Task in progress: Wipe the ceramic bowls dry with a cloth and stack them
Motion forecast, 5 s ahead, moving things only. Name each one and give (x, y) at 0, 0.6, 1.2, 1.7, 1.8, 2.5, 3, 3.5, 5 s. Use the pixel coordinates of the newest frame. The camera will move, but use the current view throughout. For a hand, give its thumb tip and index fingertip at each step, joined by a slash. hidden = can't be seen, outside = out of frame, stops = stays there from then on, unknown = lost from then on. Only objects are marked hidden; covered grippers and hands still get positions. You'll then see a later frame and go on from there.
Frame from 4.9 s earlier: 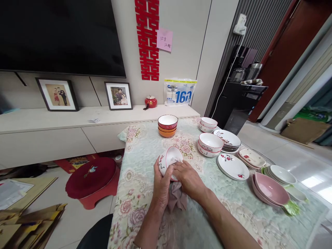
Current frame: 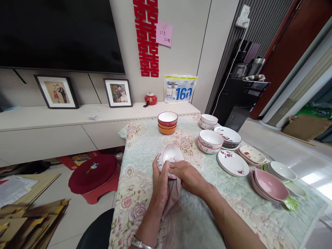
white floral ceramic bowl with red rim: (171, 159) (178, 164) (178, 166) (181, 165) (180, 165) (178, 164) (177, 165) (181, 164) (188, 177)
pale pink cloth: hidden (184, 158) (188, 157) (183, 159) (182, 158) (183, 155) (179, 156) (182, 169) (194, 164)
left hand: (166, 160)/(161, 154) (177, 163)/(174, 155) (178, 164)/(176, 156) (175, 165)/(171, 155) (173, 163)/(172, 155) (177, 164)/(173, 156) stops

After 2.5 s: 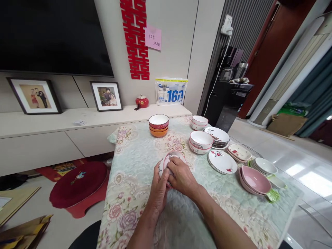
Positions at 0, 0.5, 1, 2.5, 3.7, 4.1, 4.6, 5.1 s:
white floral ceramic bowl with red rim: (169, 167) (168, 168) (171, 166) (178, 180) (172, 179) (168, 178) (168, 172) (171, 180)
pale pink cloth: (173, 158) (170, 159) (172, 172) (184, 166) (174, 164) (173, 162) (179, 157) (171, 166)
right hand: (170, 173)/(167, 173) (166, 175)/(163, 174) (169, 176)/(167, 176) (180, 159)/(177, 155) (181, 164)/(173, 157) (176, 163)/(171, 157) (177, 163)/(174, 163) (179, 165)/(170, 159)

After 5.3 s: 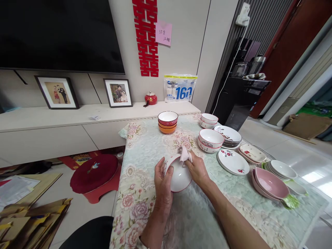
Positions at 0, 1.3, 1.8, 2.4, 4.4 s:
white floral ceramic bowl with red rim: (178, 174) (176, 167) (180, 173) (176, 168) hidden
pale pink cloth: (185, 155) (186, 154) (178, 166) (186, 153) (179, 154)
left hand: (171, 166)/(164, 158) (170, 164)/(164, 157) (183, 173)/(173, 157) (170, 164)/(166, 157) unknown
right hand: (186, 160)/(183, 158) (184, 159)/(182, 161) (191, 163)/(180, 155) (182, 159)/(180, 161) (176, 170)/(170, 161)

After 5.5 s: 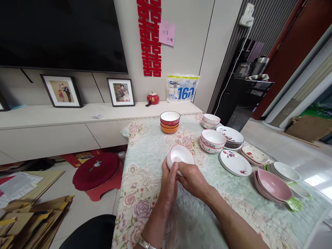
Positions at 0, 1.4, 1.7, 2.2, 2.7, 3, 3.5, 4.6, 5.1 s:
pale pink cloth: (180, 173) (179, 168) (179, 169) (179, 166) (179, 166) (182, 164) (181, 171) (181, 165) (181, 162)

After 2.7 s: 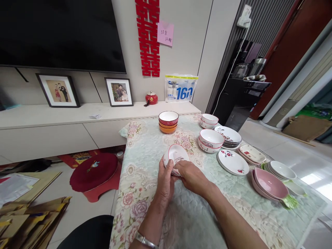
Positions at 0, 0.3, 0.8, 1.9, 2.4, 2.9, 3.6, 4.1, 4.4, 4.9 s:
right hand: (181, 176)/(175, 176) (175, 171)/(174, 170) (177, 174)/(176, 174) (180, 175)/(177, 175) (182, 176)/(178, 175) (184, 175)/(179, 176) (182, 175)/(178, 175) (183, 175)/(179, 175) (175, 174)/(174, 171) (177, 175)/(175, 173)

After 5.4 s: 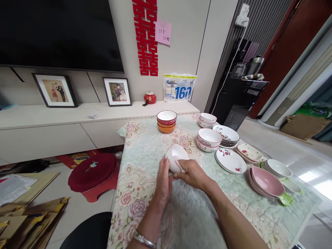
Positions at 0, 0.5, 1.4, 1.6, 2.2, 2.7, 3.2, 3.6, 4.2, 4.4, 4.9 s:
white floral ceramic bowl with red rim: (177, 158) (186, 161) (182, 164) (178, 168) (183, 166) (183, 163) (178, 168) (182, 163) (188, 172) (181, 171) (184, 168)
pale pink cloth: (179, 167) (184, 160) (194, 147) (189, 149) (184, 148) (187, 145) (179, 148) (184, 149) (192, 150) (180, 154) (187, 148)
left hand: (169, 159)/(170, 153) (170, 160)/(174, 156) (175, 163)/(175, 168) (176, 163)/(176, 164) (178, 164)/(176, 171) (175, 164)/(174, 171) (177, 165)/(176, 167) (170, 162)/(173, 162) (182, 170)/(180, 172) (178, 166)/(178, 164) (178, 167)/(178, 166)
right hand: (175, 174)/(178, 174) (195, 149)/(190, 147) (193, 149)/(191, 149) (180, 164)/(179, 160) (188, 151)/(184, 146) (192, 147)/(187, 147) (177, 163)/(171, 157) (192, 147)/(184, 148) (194, 148)/(193, 153) (184, 157)/(178, 154) (190, 148)/(185, 146)

